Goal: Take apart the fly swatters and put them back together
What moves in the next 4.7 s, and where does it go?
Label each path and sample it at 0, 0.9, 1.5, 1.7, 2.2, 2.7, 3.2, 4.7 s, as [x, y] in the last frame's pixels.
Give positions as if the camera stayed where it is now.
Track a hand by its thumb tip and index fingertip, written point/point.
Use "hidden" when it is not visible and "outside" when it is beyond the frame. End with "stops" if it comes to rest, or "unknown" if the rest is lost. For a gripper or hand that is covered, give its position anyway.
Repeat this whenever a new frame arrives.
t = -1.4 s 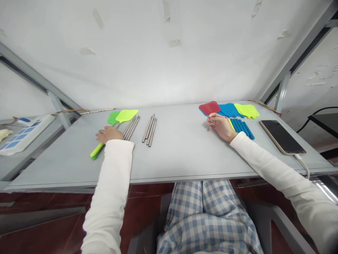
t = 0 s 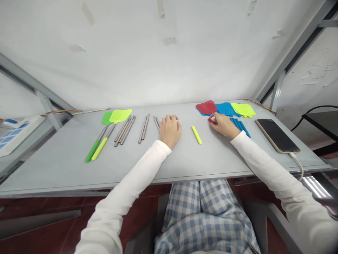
red swatter head: [206, 107] [206, 107] [206, 107] [206, 107] [206, 107] [206, 107] [206, 107] [208, 100]
red handle grip: [211, 121] [199, 126] [200, 122] [200, 122] [200, 121] [198, 123] [187, 130] [175, 127]
metal telescopic rod: [158, 122] [166, 112] [174, 117] [174, 117] [174, 117] [177, 121] [171, 111] [189, 120]
left hand: [177, 123]/[176, 120] [165, 110]/[167, 116] [175, 114]/[173, 117] [175, 115]/[173, 116] [176, 116]/[175, 116] [187, 123]/[189, 121] [178, 116]/[179, 120] [183, 126]/[183, 125]
right hand: [212, 123]/[209, 119] [199, 128]/[193, 123] [200, 124]/[194, 120] [201, 123]/[194, 120] [201, 122]/[195, 119] [197, 125]/[194, 120] [199, 119]/[196, 114] [206, 113]/[208, 110]

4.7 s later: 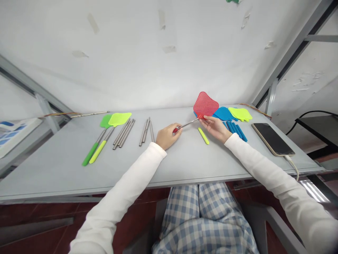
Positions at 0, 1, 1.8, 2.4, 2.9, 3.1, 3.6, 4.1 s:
red swatter head: [206, 105] [208, 108] [210, 110] [208, 111] [205, 118] [207, 119] [205, 121] [169, 89]
red handle grip: [175, 131] [173, 130] [173, 132] [171, 131] [168, 131] [151, 134] [149, 137] [131, 138]
metal telescopic rod: [188, 123] [186, 123] [187, 123] [186, 124] [182, 126] [183, 127] [182, 129] [153, 112]
left hand: [182, 130]/[182, 128] [180, 129]/[180, 127] [180, 129]/[181, 127] [179, 129]/[181, 126] [177, 129]/[176, 127] [178, 129]/[177, 127] [180, 130]/[177, 130] [153, 115]/[151, 116]
right hand: [204, 117]/[207, 115] [202, 118]/[203, 115] [201, 121]/[202, 118] [198, 124]/[199, 121] [211, 110]/[209, 109] [208, 116]/[207, 114] [206, 117]/[206, 115] [210, 113]/[208, 110]

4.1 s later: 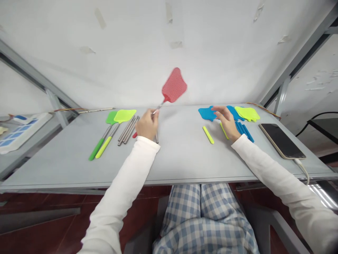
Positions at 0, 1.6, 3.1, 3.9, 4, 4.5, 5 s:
red swatter head: [174, 86] [126, 115] stops
red handle grip: [136, 135] [108, 151] [110, 147] stops
metal telescopic rod: [157, 109] hidden [118, 129] stops
yellow handle grip: [209, 135] [209, 135] [205, 126] [204, 126] [204, 126] [206, 124] [195, 127]
metal telescopic rod: hidden hidden [181, 123] [178, 124] [178, 124] [180, 124] [174, 123]
left hand: [157, 112]/[155, 114] [126, 127]/[127, 127] [182, 122]/[178, 122] [178, 123]/[174, 122] [179, 123]/[174, 122] [181, 124]/[177, 123] [189, 124]/[190, 126]
right hand: [216, 112]/[213, 109] [215, 119]/[211, 119] [205, 127]/[202, 127] [205, 127]/[202, 127] [205, 127]/[203, 126] [206, 124]/[204, 124] [198, 127]/[195, 125]

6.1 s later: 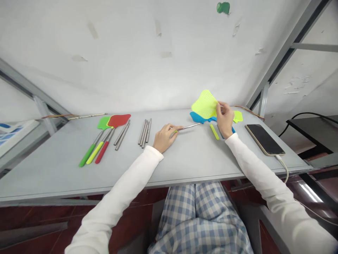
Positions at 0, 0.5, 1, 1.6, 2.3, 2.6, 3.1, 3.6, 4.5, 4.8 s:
yellow handle grip: [173, 131] [172, 130] [168, 130] [156, 134] [141, 138] [135, 142] [126, 147] [118, 151] [130, 153] [125, 151]
metal telescopic rod: [189, 127] [184, 122] [183, 123] [176, 126] [177, 127] [155, 118] [117, 122] [120, 125] [129, 136] [124, 131]
yellow swatter head: [205, 104] [204, 107] [203, 110] [200, 116] [199, 119] [174, 100] [119, 106] [120, 109] [128, 122] [130, 118]
left hand: [178, 132]/[182, 127] [175, 130]/[178, 124] [174, 131]/[178, 124] [169, 130]/[172, 126] [169, 131]/[172, 128] [148, 126]/[147, 124] [120, 128]/[121, 129] [122, 132]/[123, 132] [128, 145]/[127, 141] [120, 139]/[122, 136]
right hand: [218, 104]/[215, 103] [204, 117]/[207, 116] [199, 122]/[198, 121] [207, 115]/[204, 112] [203, 121]/[199, 117] [203, 118]/[198, 117] [199, 125]/[196, 123] [199, 125]/[198, 122] [198, 127]/[196, 126] [199, 126]/[196, 126]

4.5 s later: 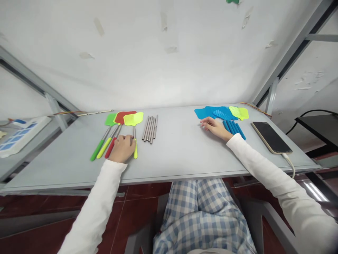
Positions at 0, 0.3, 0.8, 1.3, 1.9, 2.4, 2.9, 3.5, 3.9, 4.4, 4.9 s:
yellow handle grip: [136, 149] [131, 147] [121, 143] stops
metal telescopic rod: [135, 132] [130, 127] stops
yellow handle grip: hidden hidden hidden [207, 131] [204, 127] [202, 123] [194, 130] [179, 127] [171, 127] [161, 126] [160, 127]
metal telescopic rod: [156, 127] [156, 127] [157, 121] [157, 120] [179, 119] [180, 120] [175, 115] [194, 119] [195, 123] [191, 118] [190, 117]
yellow swatter head: [239, 112] [239, 112] [239, 112] [239, 112] [239, 112] [239, 112] [239, 112] [234, 108] [229, 96] [211, 105] [212, 107]
left hand: [134, 140]/[133, 137] [126, 135]/[128, 132] [158, 128]/[158, 125] [158, 127]/[156, 124] [181, 117]/[179, 117] [184, 119]/[182, 119] [183, 115]/[187, 122] [186, 125]/[187, 123] [187, 128]/[189, 124] [182, 122]/[184, 119] [181, 122]/[184, 118]
right hand: [203, 124]/[201, 123] [204, 124]/[201, 123] [217, 120]/[216, 120] [204, 132]/[206, 126] [204, 127]/[205, 127] [202, 125]/[202, 124] [213, 112]/[213, 111] [234, 112]/[237, 112] [238, 96]/[236, 96] [209, 114]/[209, 111] [207, 116]/[208, 110]

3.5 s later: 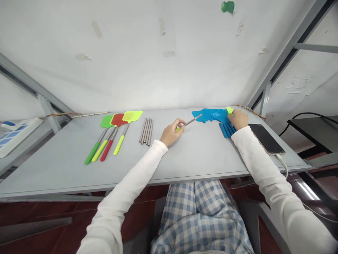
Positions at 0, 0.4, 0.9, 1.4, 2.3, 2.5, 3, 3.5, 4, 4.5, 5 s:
yellow handle grip: [177, 129] [169, 129] [159, 128] [158, 130] [158, 131] [158, 131] [153, 130] [152, 132] [144, 136] [135, 140] [127, 144]
metal telescopic rod: [192, 121] [193, 125] [188, 120] [188, 119] [188, 121] [188, 120] [184, 118] [185, 124] [128, 119] [135, 126] [134, 128]
yellow swatter head: [231, 111] [225, 99] [209, 108] [209, 109] [208, 111] [209, 111] [206, 108] [206, 118] [133, 97] [140, 115] [141, 115]
metal telescopic rod: hidden hidden hidden hidden hidden hidden hidden hidden [151, 132] [151, 132] [152, 124]
left hand: [184, 127]/[185, 125] [185, 130]/[187, 126] [180, 124]/[182, 121] [179, 124]/[181, 121] [179, 125]/[181, 121] [176, 127]/[182, 122] [176, 123]/[179, 119] [173, 128]/[180, 124] [129, 131]/[126, 120] [136, 138]/[134, 128] [157, 132]/[154, 129]
right hand: [230, 114]/[234, 114] [234, 99]/[232, 99] [207, 116]/[207, 113] [205, 118]/[205, 113] [205, 120]/[205, 114] [204, 121]/[204, 114] [209, 114]/[206, 111] [208, 116]/[205, 114] [207, 115]/[202, 118] [204, 120]/[202, 122] [220, 117]/[219, 118]

